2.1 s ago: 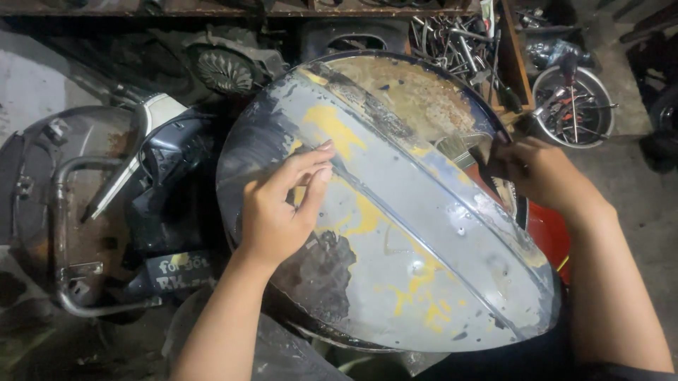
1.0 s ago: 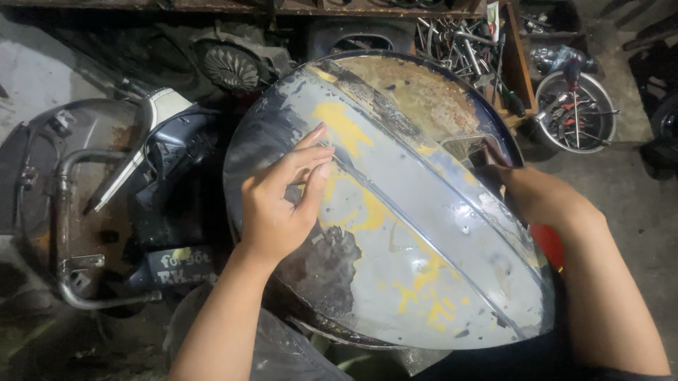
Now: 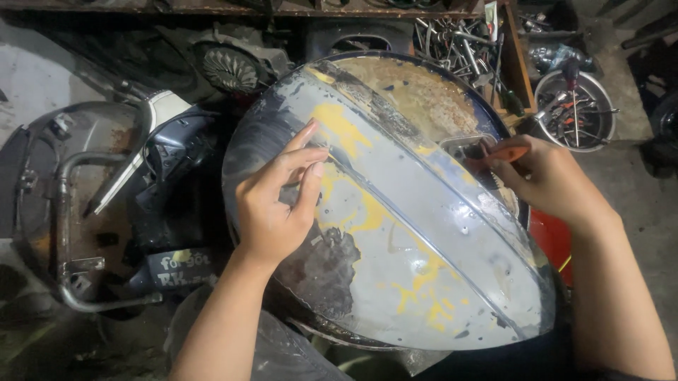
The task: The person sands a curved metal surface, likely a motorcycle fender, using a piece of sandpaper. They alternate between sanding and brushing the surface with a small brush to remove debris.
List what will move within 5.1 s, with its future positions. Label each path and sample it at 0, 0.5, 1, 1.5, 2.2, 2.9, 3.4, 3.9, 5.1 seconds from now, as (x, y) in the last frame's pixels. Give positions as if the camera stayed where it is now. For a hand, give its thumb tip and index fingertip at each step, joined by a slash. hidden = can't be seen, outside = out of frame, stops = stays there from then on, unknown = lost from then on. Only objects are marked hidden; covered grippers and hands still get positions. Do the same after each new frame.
orange-handled paintbrush: (492, 160) (528, 129) (447, 219) (253, 129) (247, 135) (254, 142) (199, 118) (234, 136) (254, 120)
left hand: (318, 172)/(320, 154) (330, 174)/(330, 159) (439, 210)/(450, 187) (275, 132)/(255, 121) (254, 133)/(248, 126) (266, 145)/(258, 131) (217, 120)/(204, 110) (238, 132)/(233, 131) (268, 120)/(267, 123)
right hand: (499, 171)/(496, 157) (547, 149)/(552, 125) (464, 244)/(466, 230) (435, 274)/(441, 174) (438, 271)/(443, 178) (439, 267)/(445, 178) stops

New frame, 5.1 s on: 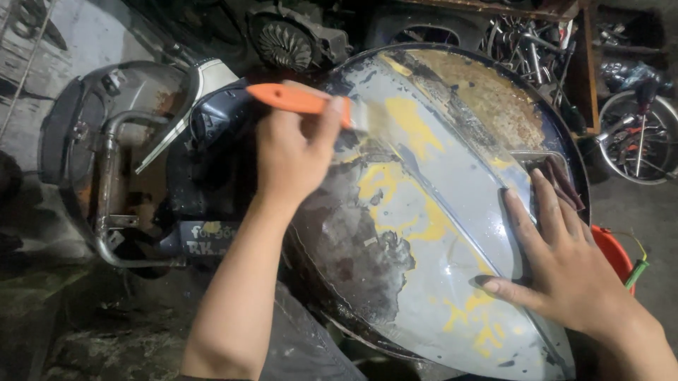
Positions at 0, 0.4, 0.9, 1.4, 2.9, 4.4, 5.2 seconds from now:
orange-handled paintbrush: (323, 107) (331, 126) (293, 113) (262, 103) (292, 120) (311, 122) (305, 121)
left hand: (339, 108)/(335, 111) (345, 122)/(342, 125) (296, 109)/(299, 106) (269, 104)/(270, 97) (296, 121)/(293, 100) (310, 109)/(306, 89) (306, 113)/(299, 88)

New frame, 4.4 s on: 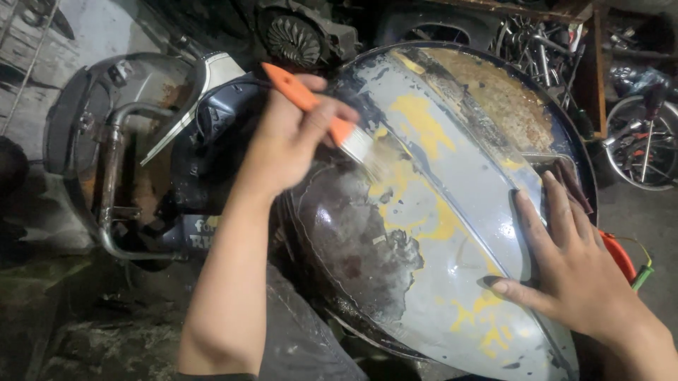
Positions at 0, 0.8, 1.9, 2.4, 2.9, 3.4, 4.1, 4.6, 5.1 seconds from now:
orange-handled paintbrush: (326, 119) (323, 116) (324, 118) (326, 102) (380, 140) (291, 93) (476, 240) (586, 192) (573, 196)
left hand: (326, 106)/(322, 85) (325, 108)/(318, 83) (325, 101)/(322, 93) (325, 86)/(321, 85) (389, 131)/(382, 124) (292, 85)/(285, 81) (495, 224)/(491, 223) (489, 214)/(493, 181) (469, 196)/(466, 162)
right hand: (493, 284)/(519, 195) (493, 285)/(520, 196) (494, 285)/(519, 196) (493, 284)/(519, 196) (493, 283)/(520, 196) (493, 283)/(519, 196) (517, 301)/(535, 233) (640, 245)/(677, 220) (599, 223)/(610, 217)

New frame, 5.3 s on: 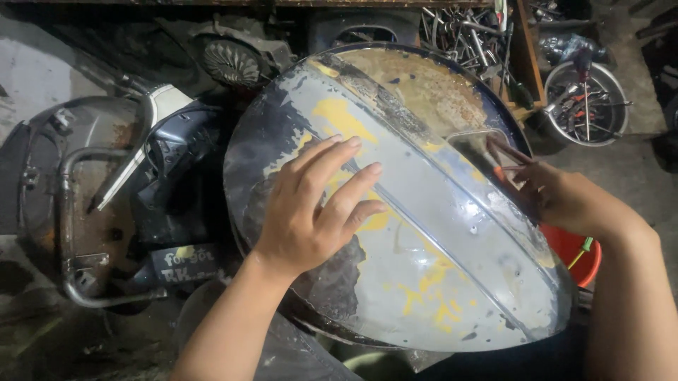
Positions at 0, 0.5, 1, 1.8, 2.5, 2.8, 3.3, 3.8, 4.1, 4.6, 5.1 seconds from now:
folded dark red sandpaper: (509, 151) (495, 154) (547, 113) (335, 173) (280, 120) (270, 113) (264, 102) (260, 108) (265, 115) (260, 123) (252, 120)
left hand: (388, 194)/(376, 165) (352, 181)/(327, 152) (369, 187)/(373, 183) (360, 195)/(337, 205) (308, 152)/(297, 134) (300, 143)/(290, 133) (298, 136)/(287, 136) (305, 134)/(287, 134) (309, 141)/(287, 136) (303, 144)/(284, 147) (305, 154)/(285, 147)
right hand: (542, 213)/(510, 156) (513, 177)/(506, 160) (541, 154)/(553, 135) (446, 262)/(439, 203) (452, 247)/(445, 189) (449, 247)/(444, 188) (451, 247)/(448, 190) (445, 265)/(450, 190) stops

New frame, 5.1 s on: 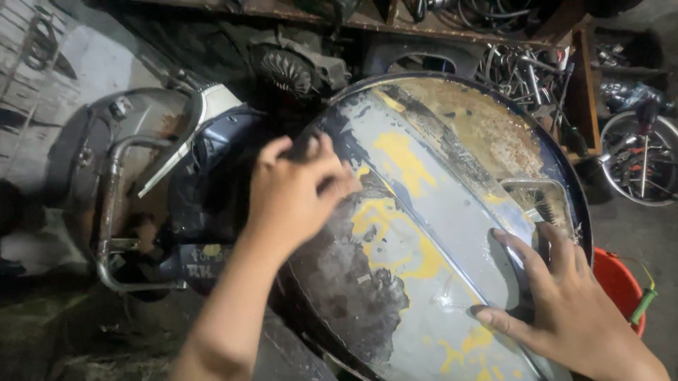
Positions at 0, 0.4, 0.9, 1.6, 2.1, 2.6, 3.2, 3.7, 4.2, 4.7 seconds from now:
folded dark red sandpaper: (316, 146) (316, 145) (313, 145) (316, 157) (323, 157) (330, 153) (325, 130) (329, 131) (328, 133) (342, 138)
left hand: (360, 185)/(340, 174) (353, 174)/(336, 164) (347, 175)/(332, 166) (348, 181)/(333, 180) (354, 183)/(341, 182) (360, 179)/(347, 180) (363, 152)/(342, 156) (365, 159)/(342, 156) (367, 160)/(346, 162) (376, 166)/(357, 168)

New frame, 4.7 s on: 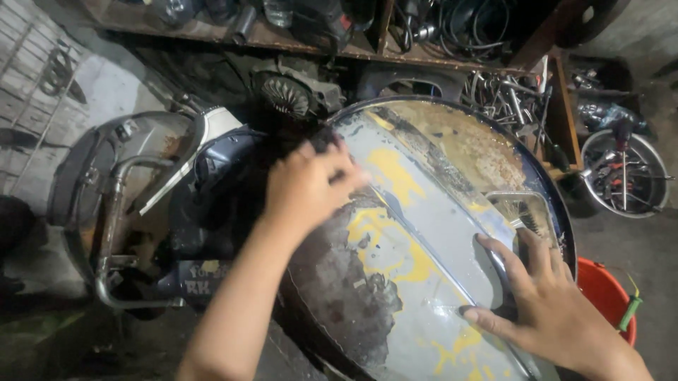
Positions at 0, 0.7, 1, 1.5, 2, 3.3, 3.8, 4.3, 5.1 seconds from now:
folded dark red sandpaper: (337, 148) (347, 158) (351, 161) (354, 152) (340, 140) hidden (340, 173) (320, 167) (335, 175)
left hand: (368, 174)/(350, 176) (375, 181)/(358, 184) (373, 179)/(356, 189) (382, 179)/(369, 184) (370, 170)/(357, 183) (377, 170)/(373, 148) (341, 211)/(339, 172) (312, 162)/(309, 159) (344, 199)/(341, 180)

